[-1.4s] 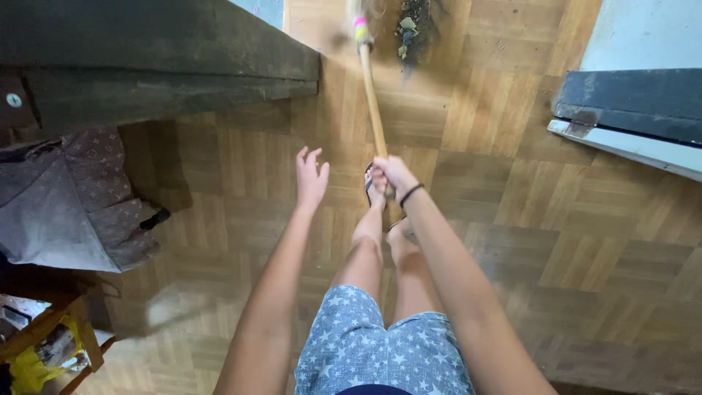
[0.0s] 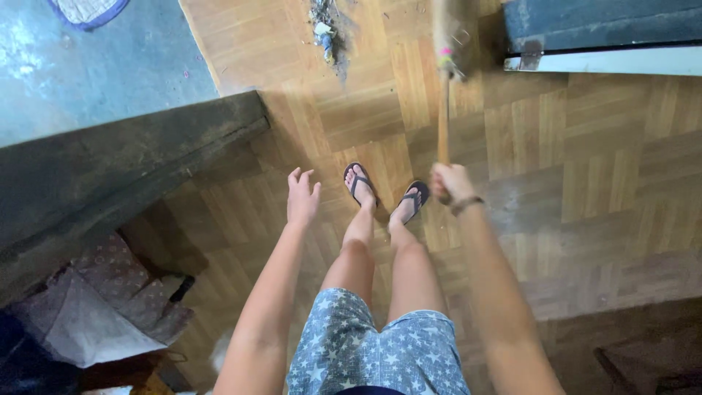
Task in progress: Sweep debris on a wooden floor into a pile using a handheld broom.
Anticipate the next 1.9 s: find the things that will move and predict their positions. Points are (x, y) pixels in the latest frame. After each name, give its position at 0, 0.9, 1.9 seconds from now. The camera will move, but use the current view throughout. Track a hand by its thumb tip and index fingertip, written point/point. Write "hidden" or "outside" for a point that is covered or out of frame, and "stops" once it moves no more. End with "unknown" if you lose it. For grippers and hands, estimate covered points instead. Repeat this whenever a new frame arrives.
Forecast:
wooden-handled broom: (444, 79) (217, 72) (237, 79)
left hand: (318, 184)/(311, 172) (282, 190)/(274, 180) (281, 199)/(271, 190)
right hand: (433, 169)/(442, 177) (267, 155)/(275, 156) (267, 150)/(277, 150)

